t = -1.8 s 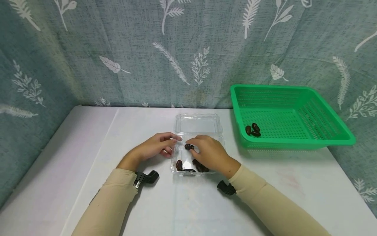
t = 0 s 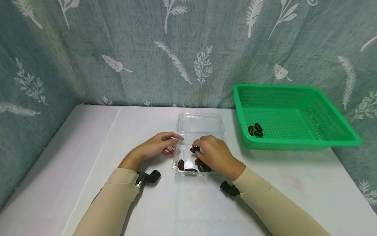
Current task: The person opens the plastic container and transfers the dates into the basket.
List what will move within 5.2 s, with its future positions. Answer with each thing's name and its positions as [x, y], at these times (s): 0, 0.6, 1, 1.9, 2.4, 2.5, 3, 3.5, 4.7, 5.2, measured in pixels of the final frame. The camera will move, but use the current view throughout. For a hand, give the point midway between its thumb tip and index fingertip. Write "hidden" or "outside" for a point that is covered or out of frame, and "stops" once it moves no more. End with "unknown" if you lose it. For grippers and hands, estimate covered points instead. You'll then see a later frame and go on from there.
dark brown date: [195, 149] [211, 142] [242, 126] [258, 120] [256, 123] [256, 124] [254, 128] stops
right hand: [190, 150] [205, 143] [237, 127] [252, 121] [251, 125] [251, 125] [250, 127] [249, 115] [190, 145] [176, 154]

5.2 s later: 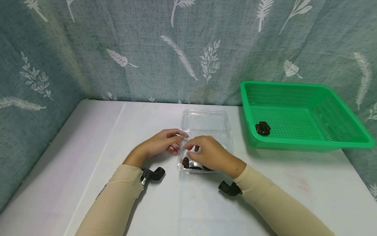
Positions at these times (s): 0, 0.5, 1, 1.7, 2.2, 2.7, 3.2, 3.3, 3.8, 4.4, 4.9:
reddish-brown date: [186, 163] [186, 163] [186, 163] [188, 164] [191, 159] [196, 151] [201, 141] [203, 139] [212, 124] [248, 106] [264, 113]
right hand: [181, 152] [181, 158] [182, 160] [185, 164] [189, 158] [193, 150] [198, 140] [200, 137] [209, 123] [243, 106] [260, 114]

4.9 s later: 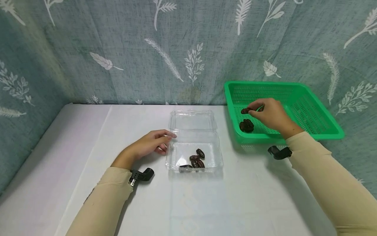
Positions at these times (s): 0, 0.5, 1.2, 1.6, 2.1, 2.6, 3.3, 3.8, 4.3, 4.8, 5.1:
reddish-brown date: [246, 111] [241, 121] [237, 118] stops
long dark date: [186, 167] [186, 167] [186, 167] [186, 167] [186, 167] [186, 167] [186, 167] [179, 170] [178, 169] [180, 168] [181, 167]
right hand: [243, 112] [238, 121] [236, 120] [230, 109] [200, 131] [187, 155] [178, 169] [176, 170] [175, 170] [177, 165] [179, 162]

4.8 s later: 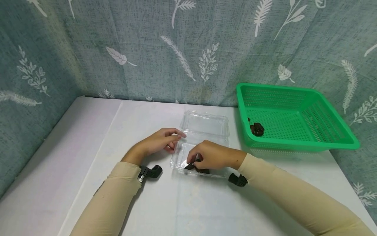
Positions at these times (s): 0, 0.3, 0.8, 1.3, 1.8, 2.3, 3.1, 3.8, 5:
long dark date: [190, 167] [191, 166] [205, 152] [240, 127] [260, 118] [256, 123] [252, 123] hidden [252, 123]
right hand: [186, 164] [189, 161] [203, 146] [237, 124] [257, 115] [254, 119] [248, 119] [233, 115] [194, 155]

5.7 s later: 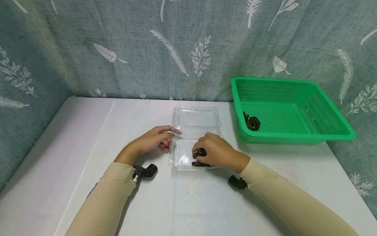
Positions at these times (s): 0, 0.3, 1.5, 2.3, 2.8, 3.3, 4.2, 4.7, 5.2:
brown date: [196, 155] [196, 154] [197, 144] [222, 121] [241, 110] [253, 106] [252, 116] [251, 119] [251, 120]
right hand: [191, 156] [190, 155] [190, 145] [217, 122] [235, 111] [247, 106] [246, 115] [246, 119] [246, 119]

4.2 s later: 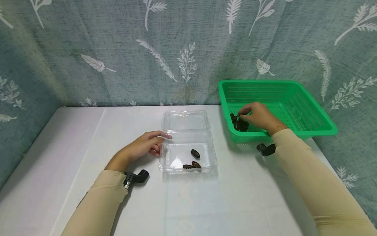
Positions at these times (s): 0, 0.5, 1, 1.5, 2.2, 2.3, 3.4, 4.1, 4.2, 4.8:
dark brown date: [187, 167] [187, 167] [187, 167] [187, 167] [187, 167] [187, 167] [186, 166] [186, 166] [186, 166] [184, 160]
right hand: [233, 116] [234, 120] [234, 120] [232, 106] [195, 134] [193, 138] [180, 167] [182, 168] [182, 168] [179, 160]

